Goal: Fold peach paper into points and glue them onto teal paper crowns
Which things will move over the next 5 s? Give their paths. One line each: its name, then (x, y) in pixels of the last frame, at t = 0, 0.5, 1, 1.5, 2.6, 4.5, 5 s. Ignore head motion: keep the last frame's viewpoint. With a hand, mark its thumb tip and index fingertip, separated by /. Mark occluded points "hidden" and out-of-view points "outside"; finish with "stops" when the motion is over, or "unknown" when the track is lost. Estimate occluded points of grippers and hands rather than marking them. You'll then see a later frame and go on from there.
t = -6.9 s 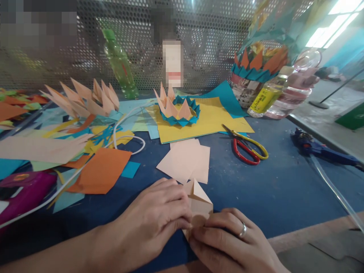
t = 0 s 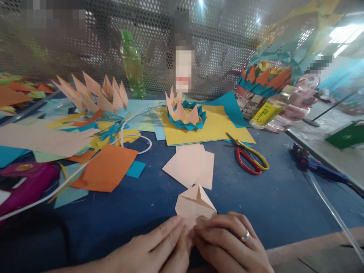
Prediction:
folded peach paper piece: (195, 209) (195, 212) (197, 219) (196, 222) (199, 222) (197, 218) (195, 218)
right hand: (203, 237)/(198, 245) (212, 245)/(198, 249) (212, 189)/(193, 187) (208, 194)/(198, 198) (219, 226)/(209, 232) (207, 235)/(209, 236) (206, 219)/(211, 231)

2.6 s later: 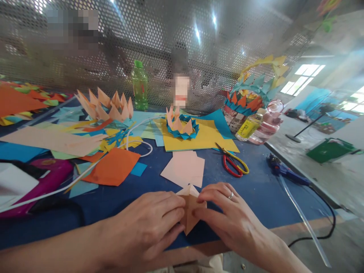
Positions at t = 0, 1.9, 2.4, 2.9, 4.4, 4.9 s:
left hand: (184, 222)/(186, 222) (175, 245)/(185, 232) unknown
right hand: (206, 212)/(198, 216) (196, 219)/(198, 220) (196, 208)/(200, 216) (194, 210)/(199, 216) (201, 205)/(208, 206) (208, 199)/(207, 205)

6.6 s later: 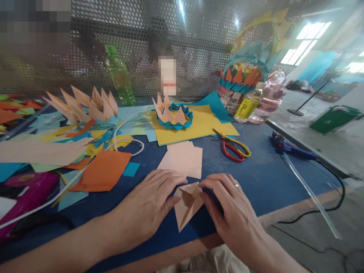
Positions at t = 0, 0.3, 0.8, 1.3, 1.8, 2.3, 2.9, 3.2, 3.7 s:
folded peach paper piece: (188, 202) (187, 203) (188, 209) (183, 202) (180, 196) stops
left hand: (177, 195)/(187, 182) (179, 197)/(189, 186) (173, 201)/(185, 207) (176, 226)/(182, 202) (182, 224)/(198, 203) (180, 202)/(189, 205) (179, 196)/(181, 202) (178, 195)/(177, 204) (177, 193)/(180, 196)
right hand: (206, 193)/(201, 192) (202, 205)/(202, 209) (200, 200)/(195, 203) (196, 207)/(191, 201) (196, 208)/(194, 213) (197, 201)/(199, 205) (199, 199)/(200, 204) stops

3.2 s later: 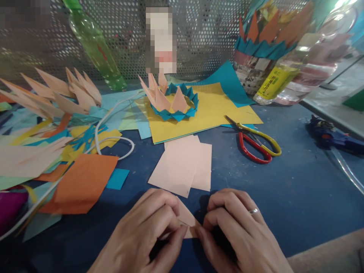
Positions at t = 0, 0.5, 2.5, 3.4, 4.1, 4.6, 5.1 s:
folded peach paper piece: (184, 221) (183, 221) (177, 222) (172, 236) (178, 244) (189, 217) (182, 228)
left hand: (177, 222)/(176, 241) (176, 219)/(180, 226) outside/(169, 257) (164, 207)/(178, 199) (158, 226)/(181, 240) (161, 248)/(192, 213) (166, 270)/(182, 248)
right hand: (207, 222)/(208, 231) (208, 222)/(210, 229) (226, 245)/(210, 241) (238, 259)/(204, 247) (246, 254)/(215, 231) (208, 240)/(200, 233) (213, 243)/(196, 238)

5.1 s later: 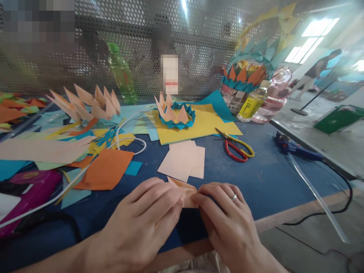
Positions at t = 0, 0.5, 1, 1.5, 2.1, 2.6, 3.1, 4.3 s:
left hand: (174, 216)/(184, 205) (195, 234)/(193, 203) (183, 209)/(190, 215) (182, 200)/(182, 208) (179, 196)/(179, 205) (177, 193)/(181, 196) (173, 196)/(187, 190) (174, 226)/(186, 214)
right hand: (205, 200)/(194, 201) (199, 207)/(192, 194) (202, 207)/(200, 211) (204, 204)/(203, 206) (203, 202)/(205, 205) (204, 202)/(205, 195) (206, 206)/(189, 193) (197, 189)/(190, 182)

